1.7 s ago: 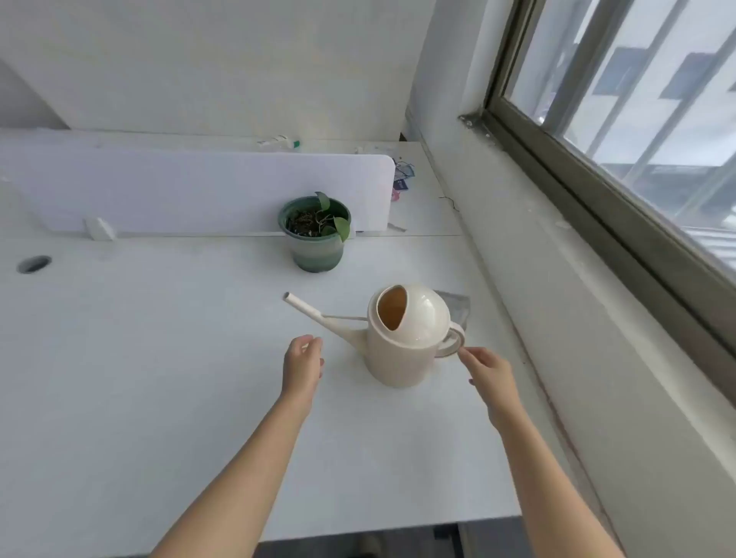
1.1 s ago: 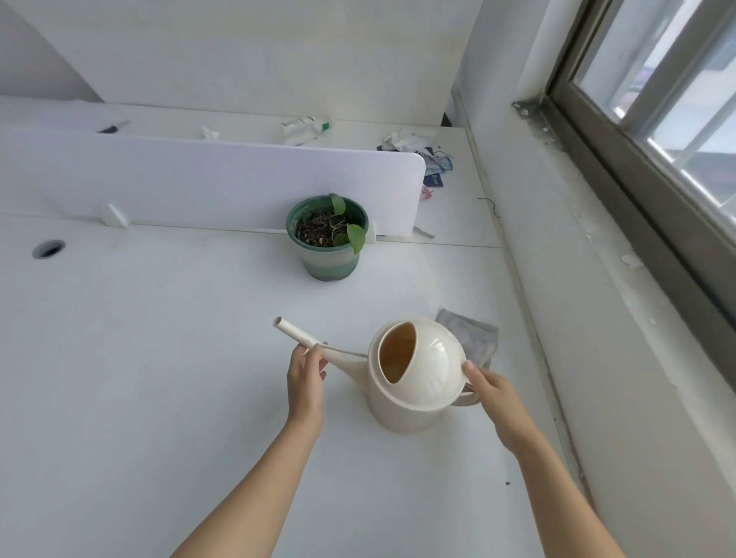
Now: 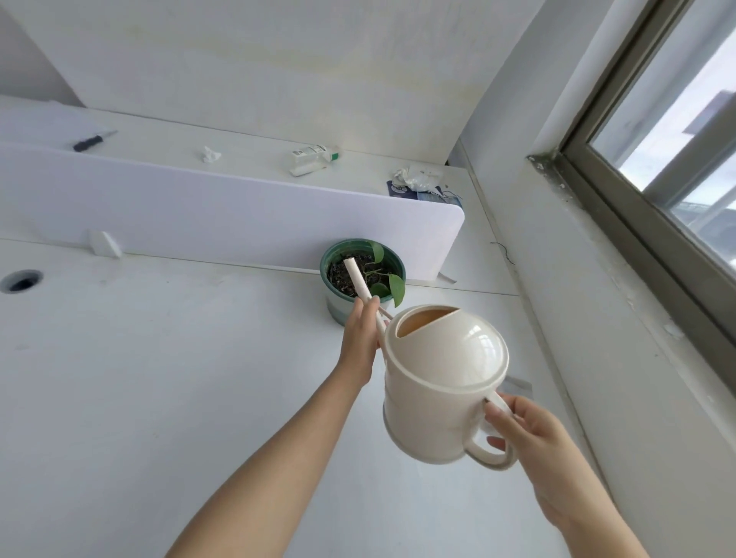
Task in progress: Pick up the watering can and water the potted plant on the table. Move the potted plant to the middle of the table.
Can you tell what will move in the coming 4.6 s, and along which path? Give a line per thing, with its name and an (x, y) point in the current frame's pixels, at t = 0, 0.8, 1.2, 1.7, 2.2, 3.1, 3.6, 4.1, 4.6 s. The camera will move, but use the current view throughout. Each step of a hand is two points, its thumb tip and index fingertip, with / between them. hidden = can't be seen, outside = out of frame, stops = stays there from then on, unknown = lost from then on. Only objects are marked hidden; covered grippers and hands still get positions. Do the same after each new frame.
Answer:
cream plastic watering can: (440, 382) (448, 380) (480, 389) (460, 393) (437, 432) (364, 479) (333, 486) stops
left hand: (375, 296)/(383, 311) (386, 301)/(386, 323) (420, 304)/(424, 321) (401, 310)/(407, 329) (363, 347)/(371, 359) (252, 440)/(266, 437) (210, 467)/(223, 457) (220, 443)/(235, 423) (299, 279)/(301, 272)
right hand: (482, 404)/(471, 412) (488, 388)/(482, 404) (517, 401)/(514, 417) (491, 401)/(490, 419) (479, 478)/(475, 485) (420, 538)/(418, 541) (392, 538)/(389, 544) (420, 447)/(416, 436) (423, 309)/(422, 293)

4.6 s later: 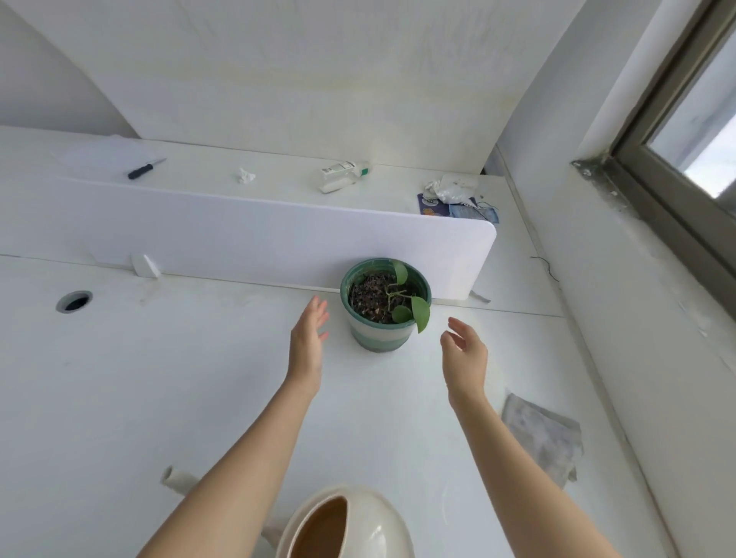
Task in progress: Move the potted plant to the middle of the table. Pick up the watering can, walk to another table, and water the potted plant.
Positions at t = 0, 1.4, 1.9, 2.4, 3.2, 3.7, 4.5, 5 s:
cream plastic watering can: (345, 529) (345, 529) (345, 529) (345, 529) (361, 516) outside outside hidden
left hand: (315, 304)/(320, 295) (349, 291)/(337, 289) (328, 312)/(314, 300) (139, 541)/(163, 517) (214, 502)/(218, 467) outside/(148, 534) unknown
right hand: (447, 336)/(448, 318) (425, 303)/(426, 295) (439, 322)/(442, 314) (450, 548)/(440, 542) outside outside unknown

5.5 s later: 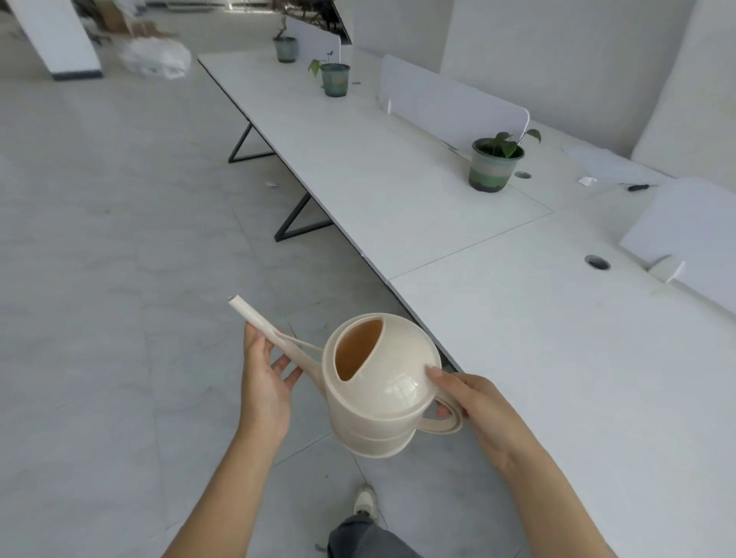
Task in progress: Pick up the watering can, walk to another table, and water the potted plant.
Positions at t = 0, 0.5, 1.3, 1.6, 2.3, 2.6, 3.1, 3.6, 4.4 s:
cream plastic watering can: (377, 383) (352, 270) (360, 197) (389, 191) (442, 191) (460, 195) (462, 195) (478, 204) (476, 202)
left hand: (261, 323)/(265, 310) (258, 212)/(253, 210) (310, 122)/(314, 124) (350, 117)/(355, 118) (434, 116)/(442, 121) (459, 123)/(466, 134) (470, 134)/(464, 136) (487, 139)/(479, 143) (481, 139)/(472, 140)
right hand: (425, 366)/(444, 400) (387, 233)/(391, 257) (375, 168)/(367, 177) (398, 154)/(394, 169) (436, 145)/(426, 152) (444, 154)/(438, 149) (449, 143)/(442, 141) (466, 144)/(458, 143) (464, 137)/(457, 137)

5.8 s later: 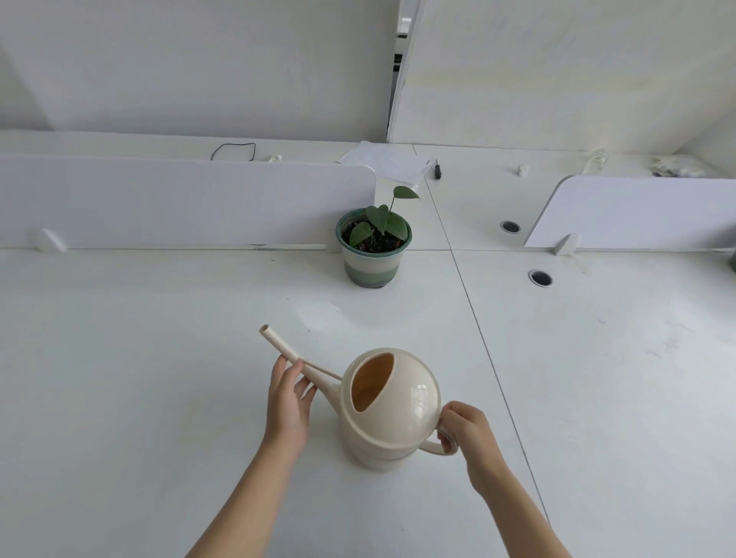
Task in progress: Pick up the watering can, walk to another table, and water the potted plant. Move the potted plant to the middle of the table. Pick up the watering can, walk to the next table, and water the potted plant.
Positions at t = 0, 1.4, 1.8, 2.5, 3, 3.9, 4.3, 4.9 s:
cream plastic watering can: (386, 406) (363, 407) (363, 407) (363, 407) (363, 407) (363, 407) (375, 409) (384, 439)
left hand: (299, 359)/(302, 349) (324, 274)/(326, 268) (343, 225)/(338, 232) (340, 224)/(330, 231) (332, 246)/(318, 243) (236, 390)/(243, 372) (259, 373)/(267, 361) (250, 395)/(263, 391)
right hand: (442, 426)/(443, 428) (411, 272)/(410, 257) (396, 251)/(401, 231) (400, 241)/(397, 233) (415, 248)/(420, 247) (423, 417)/(413, 428) (419, 420)/(414, 436) (444, 458)/(446, 484)

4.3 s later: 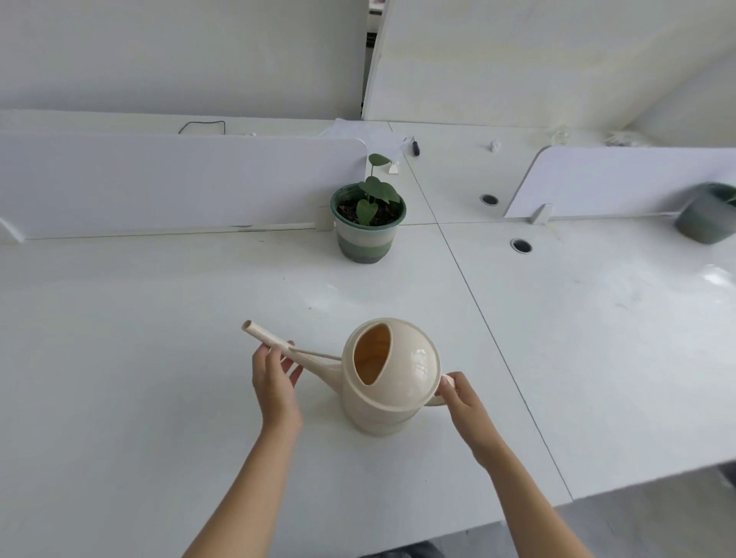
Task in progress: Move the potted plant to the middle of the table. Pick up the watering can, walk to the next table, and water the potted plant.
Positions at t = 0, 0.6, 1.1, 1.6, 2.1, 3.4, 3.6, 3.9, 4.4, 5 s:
cream plastic watering can: (388, 375) (405, 399) (432, 540) outside hidden hidden hidden hidden outside outside
left hand: (277, 348)/(282, 336) (280, 366)/(292, 361) outside unknown
right hand: (438, 378)/(433, 393) (469, 406)/(475, 429) (530, 521)/outside outside unknown

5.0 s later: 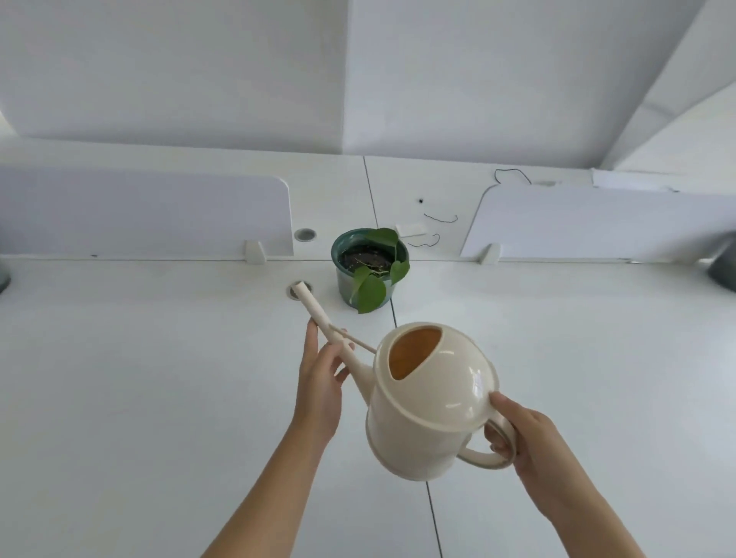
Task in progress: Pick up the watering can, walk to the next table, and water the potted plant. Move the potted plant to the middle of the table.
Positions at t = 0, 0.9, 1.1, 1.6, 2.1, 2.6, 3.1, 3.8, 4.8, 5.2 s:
cream plastic watering can: (429, 399) (446, 363) (460, 361) (464, 341) (446, 345) (454, 390) (444, 443) (367, 458) (327, 452) (327, 452)
left hand: (342, 338)/(325, 304) (391, 302)/(401, 302) (407, 305)/(414, 307) (415, 288)/(416, 292) (395, 290)/(398, 295) (390, 319)/(402, 322) (371, 370)/(381, 380) (263, 423)/(281, 425) (207, 360)/(223, 354) (299, 253)/(301, 256)
right hand: (483, 403)/(498, 428) (479, 368)/(487, 384) (496, 354)/(499, 382) (497, 335)/(502, 355) (483, 341)/(484, 357) (504, 407)/(499, 409) (505, 474)/(516, 487) (428, 478)/(442, 483) (406, 356)/(396, 351) (413, 293)/(409, 277)

